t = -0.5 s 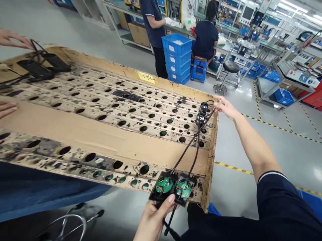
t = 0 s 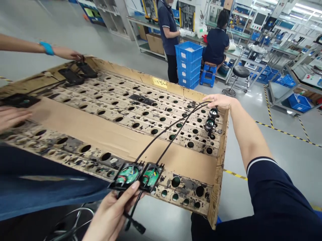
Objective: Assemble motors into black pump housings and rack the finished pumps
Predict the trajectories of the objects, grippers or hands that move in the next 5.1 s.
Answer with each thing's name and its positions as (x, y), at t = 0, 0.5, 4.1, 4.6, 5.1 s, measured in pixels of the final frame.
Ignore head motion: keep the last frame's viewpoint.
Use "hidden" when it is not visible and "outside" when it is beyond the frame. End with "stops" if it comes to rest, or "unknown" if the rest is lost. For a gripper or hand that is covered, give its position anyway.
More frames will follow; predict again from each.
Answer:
pair of wired motors with black cables and green circuit boards: (170, 135) (197, 141) hidden hidden hidden

